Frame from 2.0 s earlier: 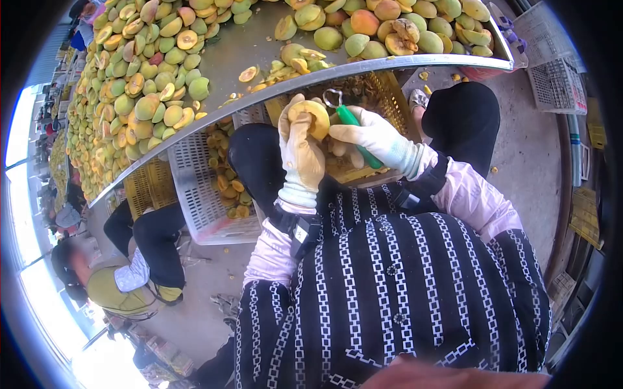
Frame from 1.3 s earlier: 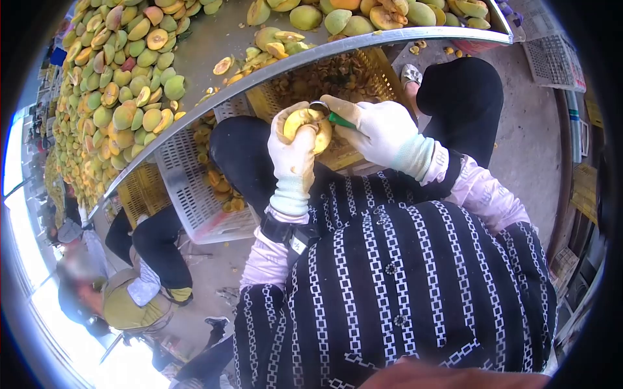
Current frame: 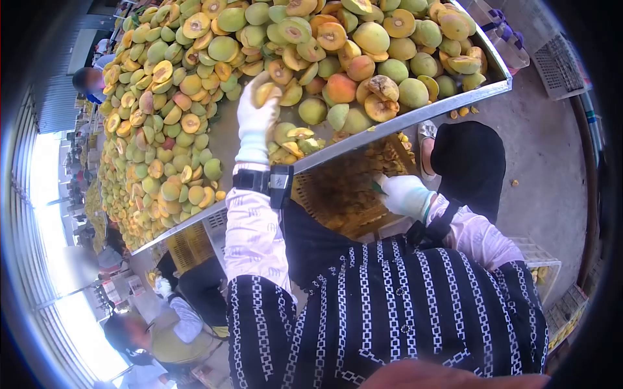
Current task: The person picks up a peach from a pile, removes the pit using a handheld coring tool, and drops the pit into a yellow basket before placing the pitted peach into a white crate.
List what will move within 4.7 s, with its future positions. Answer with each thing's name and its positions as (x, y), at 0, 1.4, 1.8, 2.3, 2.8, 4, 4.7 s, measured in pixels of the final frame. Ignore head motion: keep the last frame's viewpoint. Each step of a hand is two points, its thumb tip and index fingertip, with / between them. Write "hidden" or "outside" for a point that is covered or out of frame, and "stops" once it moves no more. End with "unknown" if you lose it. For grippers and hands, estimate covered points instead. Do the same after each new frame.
green-handled coring tool: (378, 188) hidden (313, 262) (319, 263) (371, 189) (349, 203) (347, 209)
yellow peach half: (267, 94) (276, 255) (290, 239) (303, 234) (300, 202) (305, 232) (320, 223)
peach pit: hidden (275, 256) (289, 241) (299, 235) hidden hidden hidden
left hand: (286, 91)/(269, 75) (238, 257)/(263, 228) (256, 226)/(290, 221) (276, 212)/(307, 215) (272, 195)/(297, 187) (309, 234)/(291, 213) (323, 241)/(294, 213)
right hand: (384, 196)/(383, 183) (316, 276)/(280, 262) (321, 270)/(291, 249) (316, 278)/(307, 249) (376, 201)/(371, 173) (337, 226)/(340, 189) (328, 224)/(328, 200)

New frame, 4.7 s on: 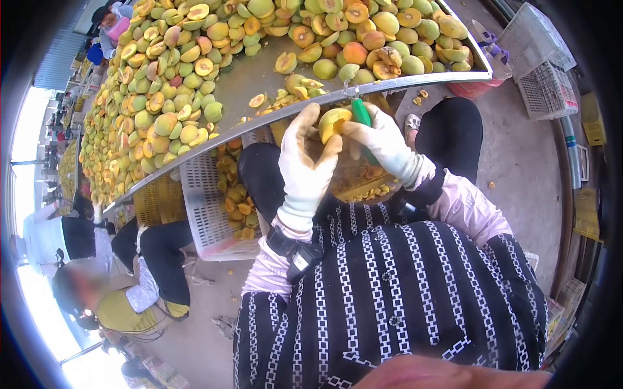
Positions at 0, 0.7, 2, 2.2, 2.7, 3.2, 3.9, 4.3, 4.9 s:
green-handled coring tool: (361, 117) (357, 135) (350, 127) (343, 146) (322, 174) (317, 178) (334, 143) (343, 124) (349, 127)
yellow-green peach half: hidden hidden (263, 117) (276, 143) (289, 157) (297, 163) (312, 171) (294, 140) (326, 147)
peach pit: hidden hidden (263, 116) (277, 141) (293, 154) (295, 165) (312, 168) (293, 141) (291, 141)
left hand: (337, 141)/(313, 112) (220, 175)/(198, 160) (237, 127)/(248, 97) (237, 150)/(253, 116) (239, 155)/(270, 117) (263, 153)/(292, 128) (290, 134)/(323, 144) (270, 139)/(284, 106) (362, 174)/(325, 112)
right hand: (344, 124)/(342, 113) (356, 147)/(356, 128) (355, 146)/(344, 114) (349, 162)/(332, 123) (337, 190)/(310, 155) (338, 192)/(307, 164) (346, 197)/(321, 167) (344, 147)/(333, 109) (337, 141)/(333, 149)

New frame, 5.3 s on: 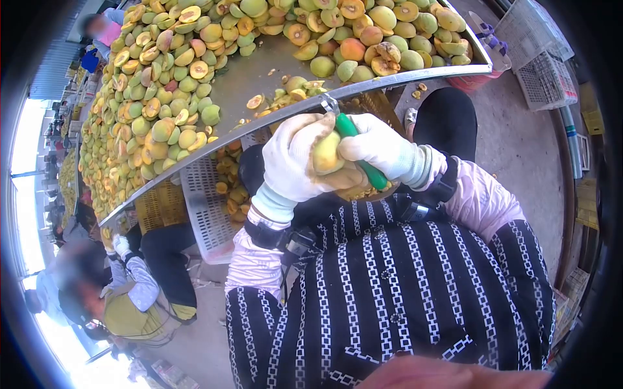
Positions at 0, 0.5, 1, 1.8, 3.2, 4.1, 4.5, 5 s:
green-handled coring tool: (349, 131) (350, 146) (339, 150) (321, 155) (319, 170) (326, 167) (337, 131) (350, 122)
yellow-green peach half: (327, 153) (286, 143) (309, 152) (296, 149) (307, 154) (307, 138) (298, 129) (301, 150)
peach pit: (288, 144) (287, 144) (309, 148) (298, 145) hidden (307, 143) hidden hidden
left hand: (358, 174)/(328, 121) (249, 137)/(282, 112) (267, 144)/(306, 121) (264, 137)/(293, 121) (292, 130)/(312, 134) (272, 130)/(306, 116) (278, 136)/(281, 114) (304, 154)/(291, 130)
right hand: (336, 150)/(322, 147) (356, 159)/(341, 124) (351, 175)/(320, 136) (331, 168)/(316, 140) (323, 196)/(335, 194) (326, 187)/(339, 192) (332, 143)/(335, 133) (345, 141)/(341, 122)

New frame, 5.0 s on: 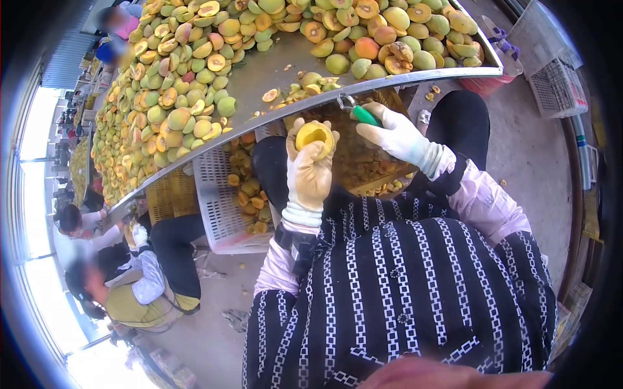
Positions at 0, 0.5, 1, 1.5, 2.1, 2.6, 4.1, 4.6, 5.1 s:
green-handled coring tool: (363, 115) (376, 127) (374, 141) (379, 136) (379, 104) (351, 142) (333, 153) (343, 145) (339, 164)
yellow-green peach half: (314, 140) (320, 152) hidden hidden hidden hidden hidden hidden hidden
yellow peach half: (322, 48) (322, 48) (322, 48) (320, 52) (353, 110) (311, 135) (315, 142) (319, 138) (323, 152)
peach pit: hidden hidden hidden hidden (355, 109) (310, 135) (312, 141) (321, 136) (333, 131)
left hand: (317, 143)/(305, 120) (319, 147)/(305, 131) (279, 84)/(267, 82) (322, 47)/(305, 43) (357, 128)/(318, 85) (280, 137)/(297, 106) (289, 123)/(314, 117) (292, 120)/(313, 112) (304, 128)/(325, 125)
right hand: (357, 132)/(354, 115) (377, 141)/(372, 117) (381, 149)/(379, 139) (387, 143)/(384, 136) (368, 104)/(351, 95) (347, 153)/(344, 121) (337, 170)/(341, 162) (348, 162)/(353, 141) (348, 189)/(355, 184)

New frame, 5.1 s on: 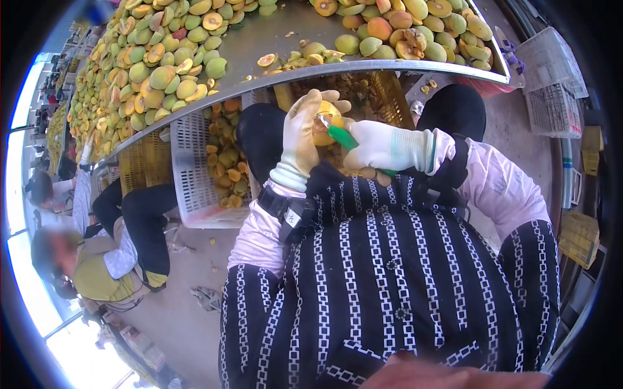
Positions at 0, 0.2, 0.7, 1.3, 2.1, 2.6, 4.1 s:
green-handled coring tool: (344, 137) (346, 144) (368, 112) (376, 90) (388, 108) (380, 115) (368, 110)
yellow peach half: (326, 123) (328, 130) (295, 102) (305, 113) (328, 126) hidden hidden
orange peach half: (326, 6) (326, 6) (326, 6) (326, 6) (326, 6) (326, 6) (323, 103)
peach pit: (338, 103) (343, 102) (353, 100) (363, 72) (370, 85) hidden hidden
left hand: (309, 93)/(331, 94) (316, 99)/(336, 103) (264, 95)/(282, 83) (308, 112)/(311, 98) (331, 118)/(322, 109) (230, 125)/(201, 112) (340, 94)/(323, 72)
right hand: (352, 166)/(359, 162) (351, 171)/(359, 169) (362, 129)/(372, 119) (367, 102)/(369, 88) (385, 117)/(390, 108) (381, 125)/(382, 113) (372, 129)/(361, 82)

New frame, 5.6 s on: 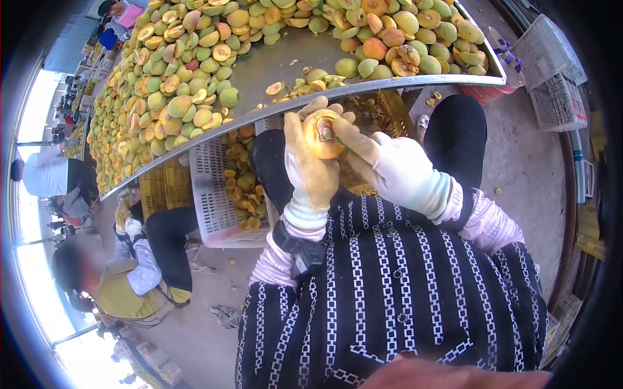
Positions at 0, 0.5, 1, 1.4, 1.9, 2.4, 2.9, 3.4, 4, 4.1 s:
green-handled coring tool: (343, 144) (353, 167) (352, 145) (345, 148) (353, 152) (349, 154) (368, 122) (377, 129) (377, 127) (368, 131)
orange peach half: (324, 133) (330, 146) (329, 141) (326, 127) (335, 135) (312, 118) (338, 122) (325, 136) (327, 143) (326, 143)
peach pit: (325, 128) (329, 146) (330, 137) (326, 129) (332, 133) (333, 130) (358, 96) (364, 114) (352, 125) hidden
left hand: (284, 118)/(321, 101) (308, 110)/(333, 121) (302, 113)/(337, 116) (297, 107)/(324, 102) (315, 114)/(336, 110) (281, 115)/(304, 100) (319, 127)/(321, 104) (326, 134)/(315, 117) (329, 136)/(316, 127) (327, 137)/(315, 127)
right hand: (355, 165)/(338, 120) (357, 180)/(338, 143) (366, 158)/(360, 130) (348, 170)/(353, 149) (355, 177)/(360, 171) (349, 166)/(356, 159) (358, 126)/(353, 119) (371, 141)/(370, 127) (371, 137)/(370, 119) (364, 144)/(361, 123)

